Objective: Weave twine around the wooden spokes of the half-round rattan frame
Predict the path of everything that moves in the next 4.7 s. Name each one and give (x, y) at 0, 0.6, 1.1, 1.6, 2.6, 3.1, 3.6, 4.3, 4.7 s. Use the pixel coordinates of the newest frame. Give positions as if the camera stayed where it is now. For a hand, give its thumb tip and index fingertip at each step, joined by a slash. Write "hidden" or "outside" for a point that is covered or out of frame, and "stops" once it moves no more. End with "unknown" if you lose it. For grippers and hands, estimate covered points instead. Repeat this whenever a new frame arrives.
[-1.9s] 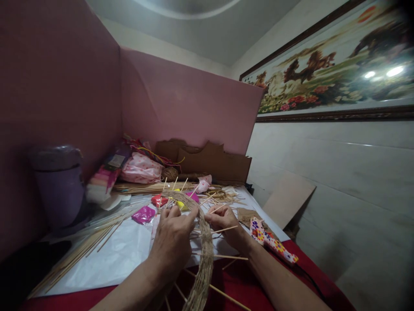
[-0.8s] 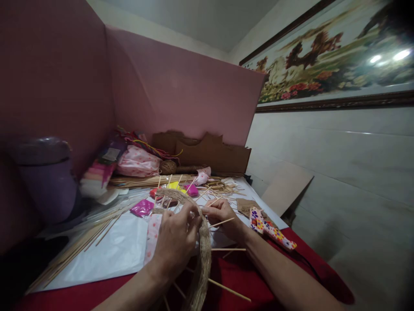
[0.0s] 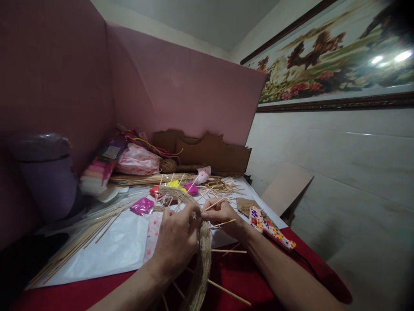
strand of twine: (202, 213) (201, 212) (204, 209) (204, 209) (204, 210) (204, 209) (204, 208) (208, 202) (216, 202)
left hand: (196, 219)/(202, 217) (200, 218)/(203, 220) (197, 216)/(203, 219) (197, 217)/(203, 219) (199, 217)/(206, 218) (198, 217)/(204, 217) (199, 217)/(204, 218) (200, 220)/(206, 225) (202, 236)/(213, 239)
right hand: (201, 215)/(206, 216) (203, 213)/(208, 215) (210, 213)/(207, 214) (208, 211)/(206, 213) (209, 211)/(207, 212) (207, 211)/(207, 212) (204, 210)/(205, 211) (208, 193)/(212, 200) (218, 189)/(222, 198)

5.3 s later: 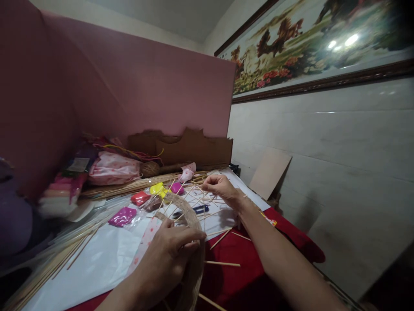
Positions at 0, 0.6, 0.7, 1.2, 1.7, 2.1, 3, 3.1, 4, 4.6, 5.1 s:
half-round woven frame with wooden spokes: (193, 251) (194, 241) (194, 241) (195, 241) (194, 241) (195, 244) (199, 248) (200, 249) (195, 236) (193, 236) (181, 253)
strand of twine: (203, 200) (196, 201) (195, 202) (195, 201) (197, 197) (199, 192) (198, 194) (199, 194) (191, 193) (191, 198) (179, 204)
left hand: (194, 241)/(207, 243) (196, 245)/(212, 249) (196, 245)/(212, 249) (194, 246)/(213, 247) (194, 249)/(209, 255) (198, 260)/(208, 270) (204, 282)/(209, 292) (205, 280)/(211, 291) (200, 254)/(215, 255) (199, 245)/(204, 254) (165, 203)/(165, 190)
right hand: (200, 186)/(204, 189) (192, 193)/(198, 198) (190, 195)/(196, 199) (192, 199)/(196, 201) (195, 192)/(198, 194) (199, 188)/(202, 190) (198, 189)/(201, 193) (200, 188)/(201, 193) (188, 198)/(187, 199) (190, 196)/(203, 204) (180, 202)/(191, 212)

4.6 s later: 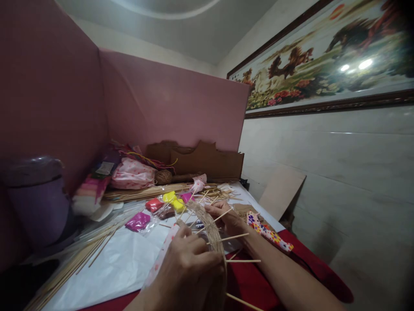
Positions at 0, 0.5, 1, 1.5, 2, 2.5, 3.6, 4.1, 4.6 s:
half-round woven frame with wooden spokes: (208, 248) (195, 264) (196, 265) (195, 260) (197, 236) (208, 193) (221, 189) (219, 186) (218, 183)
strand of twine: (206, 209) (195, 214) (194, 214) hidden hidden hidden (178, 226) (175, 224) (174, 226)
left hand: (216, 258)/(221, 268) (183, 211)/(181, 198) (183, 218)/(185, 203) (172, 210)/(172, 195) (155, 192)/(153, 186) (161, 174)/(157, 170) (179, 209)/(176, 205) (173, 207)/(172, 207) (172, 203)/(173, 205)
right hand: (206, 206)/(217, 216) (196, 212)/(205, 223) (194, 212)/(194, 223) (188, 219)/(190, 224) unknown

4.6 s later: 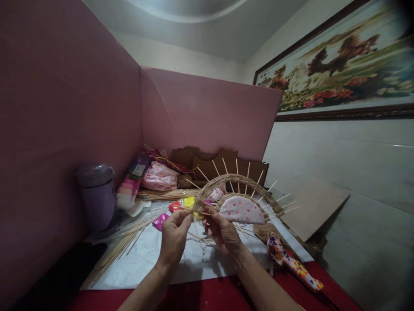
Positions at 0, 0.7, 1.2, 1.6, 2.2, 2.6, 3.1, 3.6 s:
half-round woven frame with wooden spokes: (240, 200) (244, 194) (226, 198) (230, 198) (234, 196) (229, 197) (221, 200) (218, 200)
strand of twine: (195, 235) (196, 230) (191, 234) (191, 232) (179, 227) (174, 214) (185, 200) (185, 194)
left hand: (195, 213)/(195, 215) (188, 217)/(190, 219) (198, 217)/(194, 220) (196, 215)/(193, 219) (181, 209)/(178, 205) (173, 202)/(170, 199) (190, 192)/(186, 196) (189, 191)/(185, 202)
right hand: (210, 209)/(203, 206) (209, 209)/(204, 210) (211, 215)/(206, 212) (211, 214)/(205, 213) (208, 215)/(196, 213) (204, 223)/(193, 221) (199, 232)/(185, 234) (198, 235)/(184, 236)

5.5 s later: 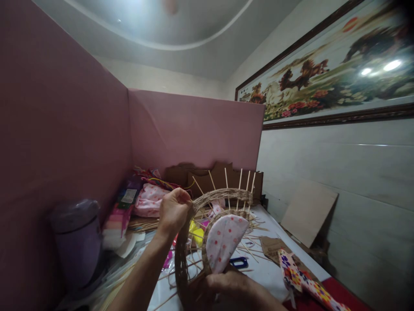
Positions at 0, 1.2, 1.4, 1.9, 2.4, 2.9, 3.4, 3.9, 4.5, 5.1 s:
half-round woven frame with wooden spokes: (215, 227) (220, 232) (218, 230) (205, 240) (203, 243) (200, 245) (200, 245) (199, 245) (201, 243) (202, 242)
floral hot glue gun: (306, 286) (306, 286) (306, 286) (306, 286) (306, 286) (306, 286) (306, 286) (306, 286) (306, 286) (306, 274)
strand of twine: (191, 202) (203, 203) (202, 202) (197, 216) (204, 227) (201, 226) (200, 225) (200, 225) hidden hidden
left hand: (188, 203)/(190, 202) (200, 204)/(203, 204) (199, 202)/(202, 204) (194, 214)/(196, 221) (198, 230)/(204, 231) (195, 230)/(203, 229) (194, 230)/(203, 227) (196, 228)/(202, 228) (193, 227)/(201, 227) (191, 227)/(199, 224)
right hand: (203, 260)/(197, 256) (193, 280)/(183, 277) (195, 276)/(183, 272) (205, 259)/(208, 276) (214, 239)/(205, 227) (204, 231)/(204, 233) (205, 231)/(203, 232) (206, 233)/(200, 231) (279, 231)/(273, 228) (316, 293)/(301, 272)

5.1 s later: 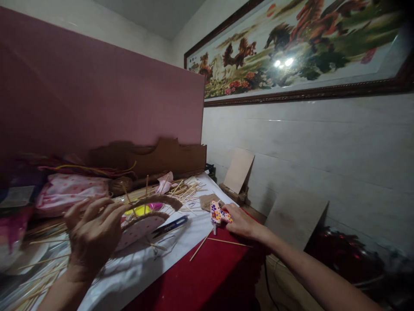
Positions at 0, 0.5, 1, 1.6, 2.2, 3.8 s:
floral hot glue gun: (222, 214) (226, 203) (144, 211) (128, 216) (129, 216) (128, 220)
left hand: (121, 212)/(131, 206) (121, 212)/(131, 210) (121, 216)/(132, 214) stops
right hand: (228, 223)/(222, 214) (228, 205)/(225, 208) (162, 216)/(170, 230) (148, 220)/(159, 236) (148, 222)/(164, 242) (147, 228)/(149, 242)

